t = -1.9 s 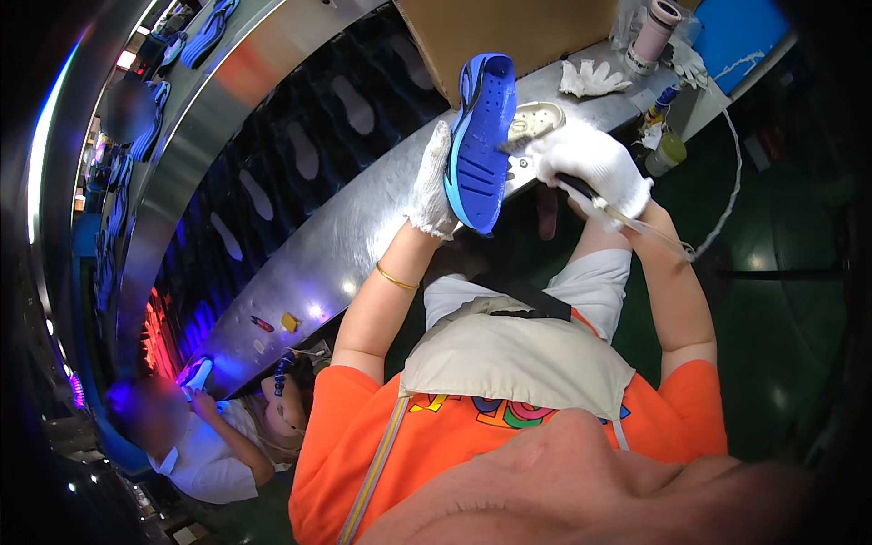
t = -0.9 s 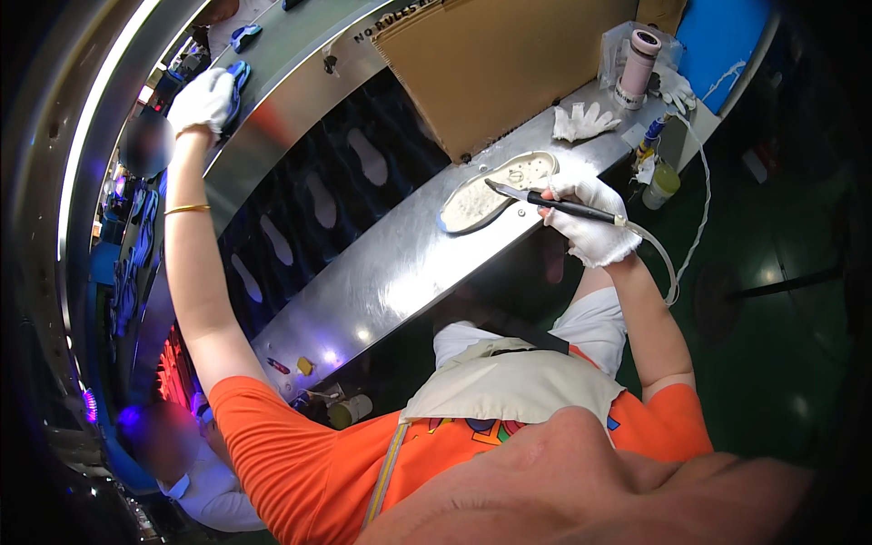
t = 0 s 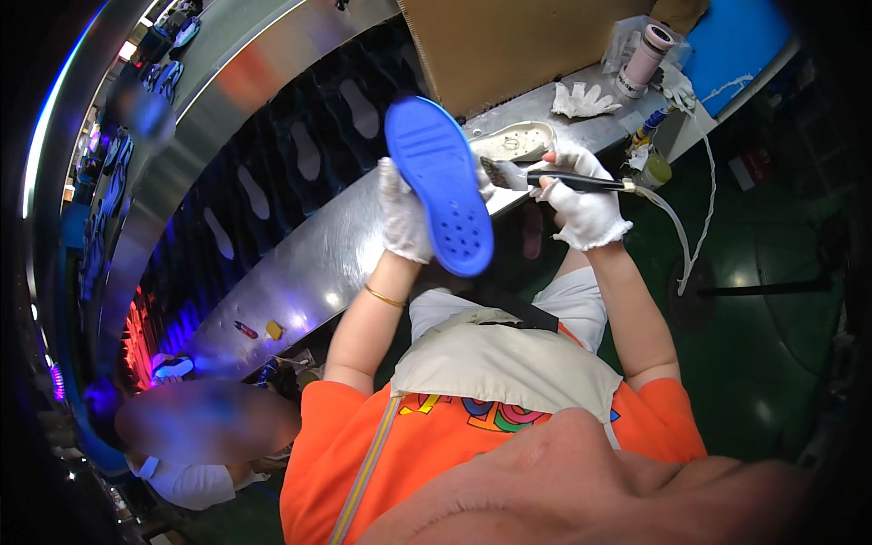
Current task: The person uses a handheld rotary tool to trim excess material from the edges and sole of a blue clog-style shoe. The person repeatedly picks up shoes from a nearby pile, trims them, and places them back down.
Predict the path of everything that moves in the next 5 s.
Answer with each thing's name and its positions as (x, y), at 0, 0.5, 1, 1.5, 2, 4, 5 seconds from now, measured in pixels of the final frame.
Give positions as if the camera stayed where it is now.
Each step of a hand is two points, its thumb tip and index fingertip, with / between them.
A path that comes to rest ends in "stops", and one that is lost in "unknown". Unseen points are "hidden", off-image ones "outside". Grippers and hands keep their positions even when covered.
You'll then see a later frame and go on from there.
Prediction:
black-handled brush tool with hose: (565, 180) (519, 195) (526, 228) (540, 261) (540, 220) (548, 189) (511, 222)
blue clog sole: (440, 187) (492, 225) (479, 229) (488, 236) (429, 169) (424, 187) (452, 189)
left hand: (383, 163)/(461, 148) (440, 195)/(480, 172) (423, 189)/(476, 179) (442, 220)/(502, 224) (363, 185)/(453, 136) (379, 139)/(438, 143) (399, 171)/(457, 154)
right hand: (543, 184)/(543, 162) (496, 196)/(502, 170) (503, 234)/(504, 215) (520, 261)/(524, 254) (510, 225)/(513, 218) (527, 199)/(530, 183) (488, 229)/(489, 215)

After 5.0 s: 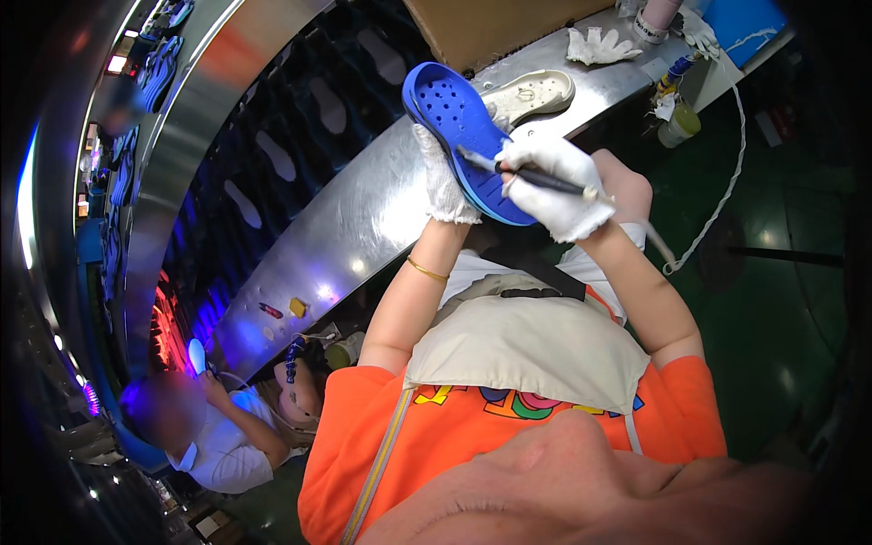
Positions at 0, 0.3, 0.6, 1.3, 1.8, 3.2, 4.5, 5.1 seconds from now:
black-handled brush tool with hose: (534, 176) (555, 154) (538, 191) (545, 189) (556, 187) (572, 140) (553, 102) (574, 188)
blue clog sole: (469, 143) (467, 139) (464, 113) (456, 98) (465, 92) (493, 110) (496, 128) (480, 123)
left hand: (410, 128)/(471, 106) (402, 133)/(460, 105) (430, 130)/(467, 106) (388, 112)/(452, 82) (402, 80)/(472, 69) (441, 86)/(500, 92) (440, 117)/(511, 107) (430, 111)/(495, 105)
right hand: (510, 184)/(510, 169) (527, 161)/(523, 150) (513, 190)/(513, 180) (522, 200)/(520, 193) (532, 201)/(536, 185) (545, 159)/(539, 147) (536, 108)/(538, 92) (570, 189)/(564, 180)

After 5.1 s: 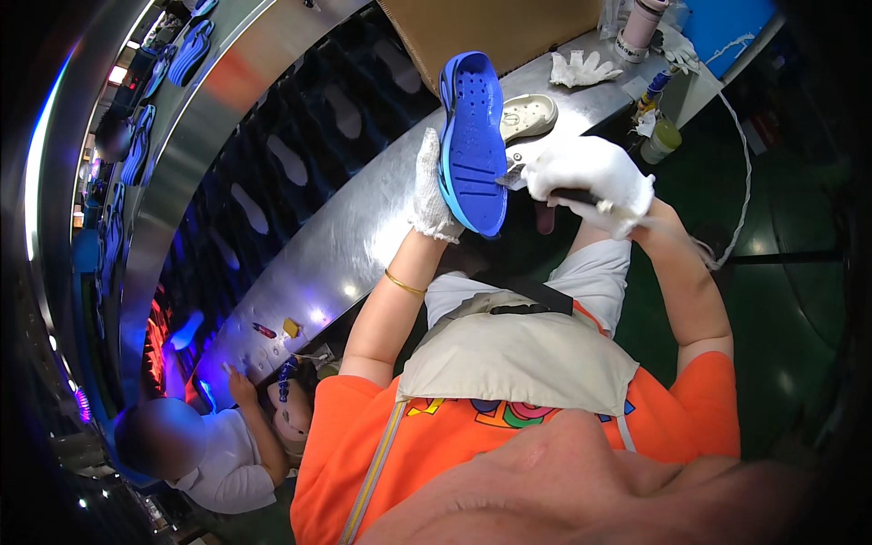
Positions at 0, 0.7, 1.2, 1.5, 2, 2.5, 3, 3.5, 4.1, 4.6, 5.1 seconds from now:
black-handled brush tool with hose: (561, 193) (533, 199) (522, 205) (520, 210) (532, 199) (602, 107) (557, 154) (558, 169) (572, 166) (543, 164) (526, 190)
blue clog sole: (474, 144) (471, 145) (469, 153) (470, 153) (473, 155) outside outside outside hidden hidden hidden
blue clog sole: (189, 53) (189, 53) (189, 53) (189, 53) (189, 53) (189, 53) (189, 53) (213, 11) (206, 66) (458, 203) (481, 214)
left hand: (430, 131)/(488, 125) (422, 135)/(478, 119) (424, 146)/(480, 129) (423, 148)/(480, 130) (429, 144)/(482, 129) outside (193, 39)/(186, 41) (210, 1)/(197, 1) (249, 47)/(249, 29) (383, 173)/(455, 144) (414, 193)/(464, 163)
right hand: (559, 196)/(552, 186) (517, 205)/(517, 193) (510, 211)/(508, 201) (508, 212)/(505, 203) (516, 202)/(514, 190) (627, 135)/(632, 116) (553, 160)/(556, 142) (544, 175)/(548, 158) (555, 170)/(558, 153) (524, 168)/(526, 151) (500, 201)/(502, 179)

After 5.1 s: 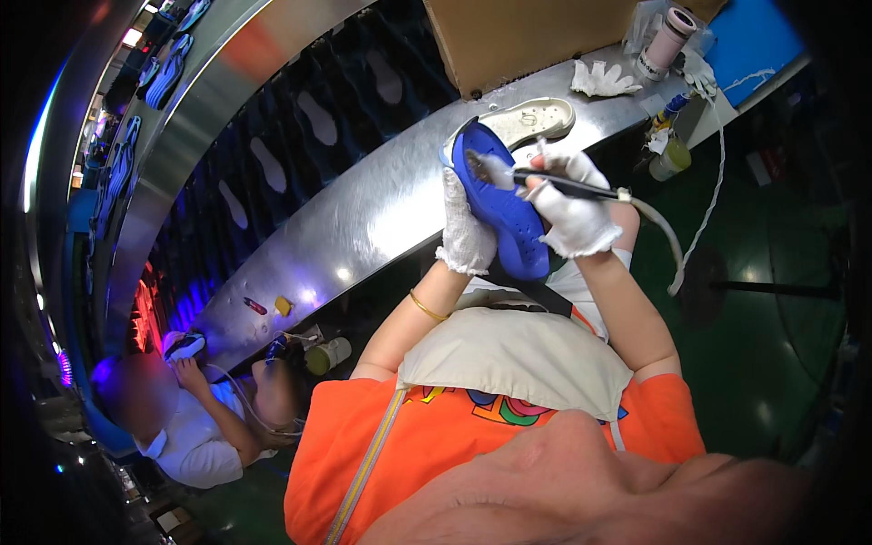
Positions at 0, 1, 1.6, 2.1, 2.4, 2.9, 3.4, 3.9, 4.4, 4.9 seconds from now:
black-handled brush tool with hose: (552, 181) (554, 238) (533, 222) (542, 196) (537, 217) (535, 184) (540, 181) (558, 177) (558, 183) (527, 223)
blue clog sole: (500, 202) (490, 203) (424, 139) (453, 126) (481, 128) (470, 142) (461, 144) (456, 170) (495, 186) (470, 161)
left hand: (440, 171)/(490, 150) (436, 186)/(514, 186) (365, 158)/(453, 105) (380, 137)/(487, 101) (433, 117)/(498, 110) (459, 90)/(491, 113) (451, 91)/(479, 111) (426, 150)/(473, 147) (445, 151)/(496, 143) (417, 142)/(476, 127)
right hand: (525, 189)/(530, 168) (532, 238)/(537, 229) (508, 223)/(514, 212) (527, 204)/(530, 193) (527, 230)/(518, 217) (523, 198)/(518, 191) (529, 195)/(527, 187) (539, 181)/(541, 165) (526, 188)/(530, 170) (506, 221)/(506, 199)

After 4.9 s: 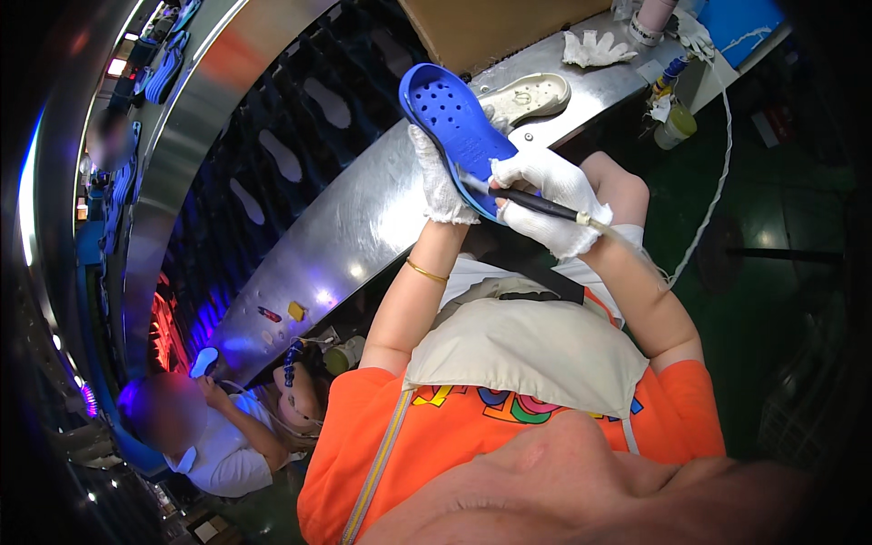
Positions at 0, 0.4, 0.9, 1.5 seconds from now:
black-handled brush tool with hose: (529, 200) (532, 194) (549, 188) (546, 195)
blue clog sole: (463, 142) (456, 140) (467, 105) (464, 96)
left hand: (408, 128)/(467, 107) (394, 123)/(455, 101) (410, 122)/(475, 93) (397, 105)/(469, 77)
right hand: (507, 200)/(504, 177) (511, 202)/(507, 190) (526, 194)/(526, 180) (526, 199)/(523, 188)

